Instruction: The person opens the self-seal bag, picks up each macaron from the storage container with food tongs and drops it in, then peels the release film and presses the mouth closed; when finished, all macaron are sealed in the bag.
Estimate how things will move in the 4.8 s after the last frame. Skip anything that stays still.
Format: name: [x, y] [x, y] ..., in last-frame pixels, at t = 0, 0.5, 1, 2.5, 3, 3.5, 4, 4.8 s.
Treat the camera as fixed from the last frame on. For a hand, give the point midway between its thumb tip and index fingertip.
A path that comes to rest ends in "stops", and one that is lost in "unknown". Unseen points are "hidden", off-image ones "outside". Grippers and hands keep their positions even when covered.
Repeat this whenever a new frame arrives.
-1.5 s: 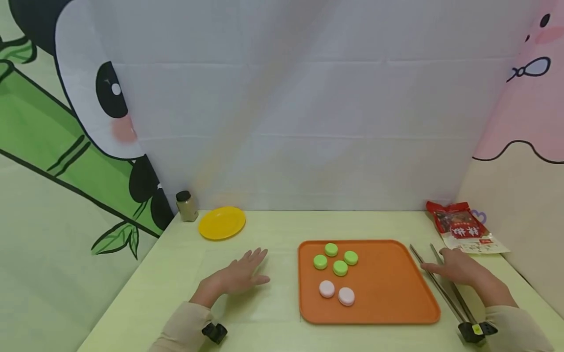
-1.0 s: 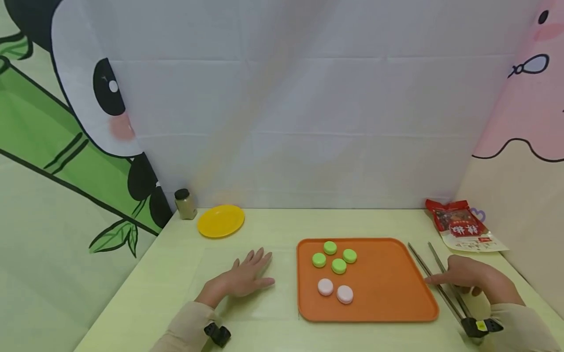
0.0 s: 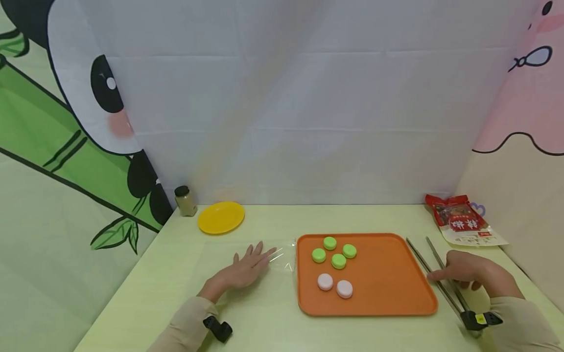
metal food tongs: [445, 281] [446, 280] hidden [393, 257] [392, 256] [363, 253] [327, 259] [277, 257]
green macaron: [350, 251] [350, 251] [350, 251] [350, 251] [349, 249] [321, 249] [286, 259] hidden
left hand: [265, 252] [259, 243] [258, 242] [259, 252] [259, 251] stops

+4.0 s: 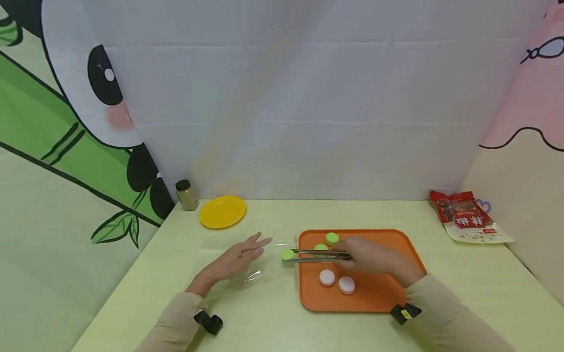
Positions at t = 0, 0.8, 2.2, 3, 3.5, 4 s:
metal food tongs: [330, 256] [279, 253] [287, 256] [366, 238] [380, 242] [372, 245]
green macaron: [288, 255] hidden [236, 278] stops
right hand: [327, 263] [282, 261] [294, 260] [362, 248] [375, 251] [366, 252]

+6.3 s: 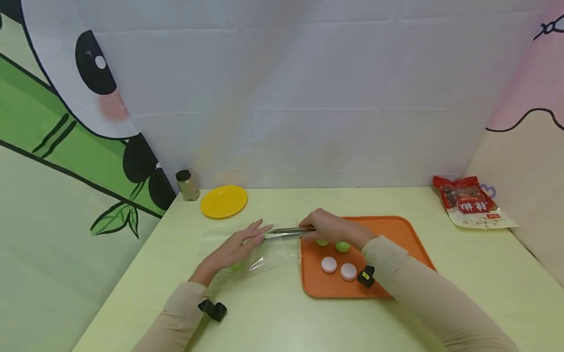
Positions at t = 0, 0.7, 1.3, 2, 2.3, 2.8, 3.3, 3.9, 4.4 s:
metal food tongs: [295, 233] [282, 233] [280, 231] [271, 236] [276, 236] [330, 228] [363, 237] [363, 236] [360, 240]
right hand: [295, 238] [281, 237] [277, 236] [267, 242] [275, 240] [326, 230] [360, 239] [361, 241] [360, 246]

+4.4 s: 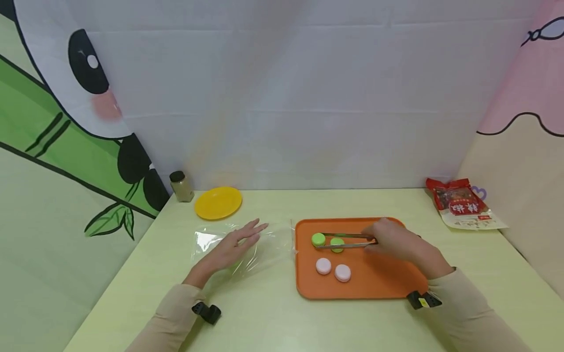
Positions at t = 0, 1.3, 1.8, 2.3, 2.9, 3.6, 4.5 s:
metal food tongs: [355, 241] [303, 237] [283, 238] [275, 233] [272, 233] [283, 233] [364, 235]
green macaron: [318, 240] [266, 244] hidden hidden hidden hidden [241, 240]
right hand: [355, 246] [302, 241] [284, 242] [274, 239] [271, 241] [281, 239] [362, 237]

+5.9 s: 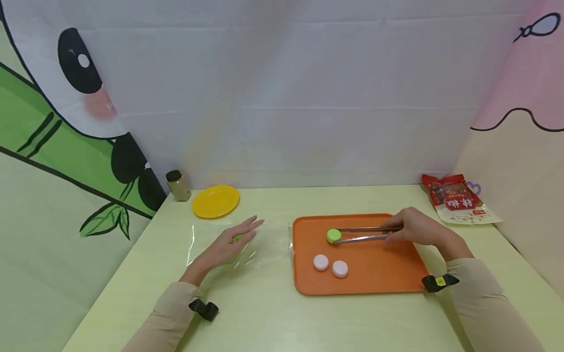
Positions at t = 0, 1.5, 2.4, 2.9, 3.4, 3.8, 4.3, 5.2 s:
metal food tongs: [373, 234] [287, 247] [271, 251] [264, 255] [264, 257] [266, 254] [299, 243] [362, 242]
green macaron: [334, 236] [248, 260] [230, 267] [225, 271] stops
right hand: [373, 234] [287, 249] [270, 252] [264, 256] [264, 258] [268, 255] [299, 243] [363, 241]

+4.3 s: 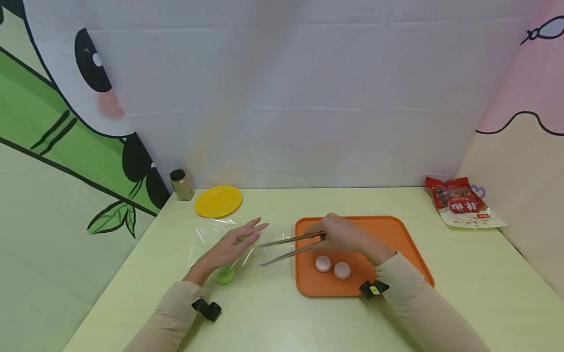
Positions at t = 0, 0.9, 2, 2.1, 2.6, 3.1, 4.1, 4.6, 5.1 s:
metal food tongs: [300, 244] [363, 244] [362, 248] [359, 248] [327, 238] [298, 238] [286, 233] [298, 231] [291, 233]
pink macaron: [323, 263] [323, 263] [321, 262] [320, 261] [290, 242] [262, 242] [261, 235] stops
right hand: [300, 245] [365, 244] [359, 249] [358, 247] [327, 240] [298, 245] [284, 235] [295, 238] [292, 240]

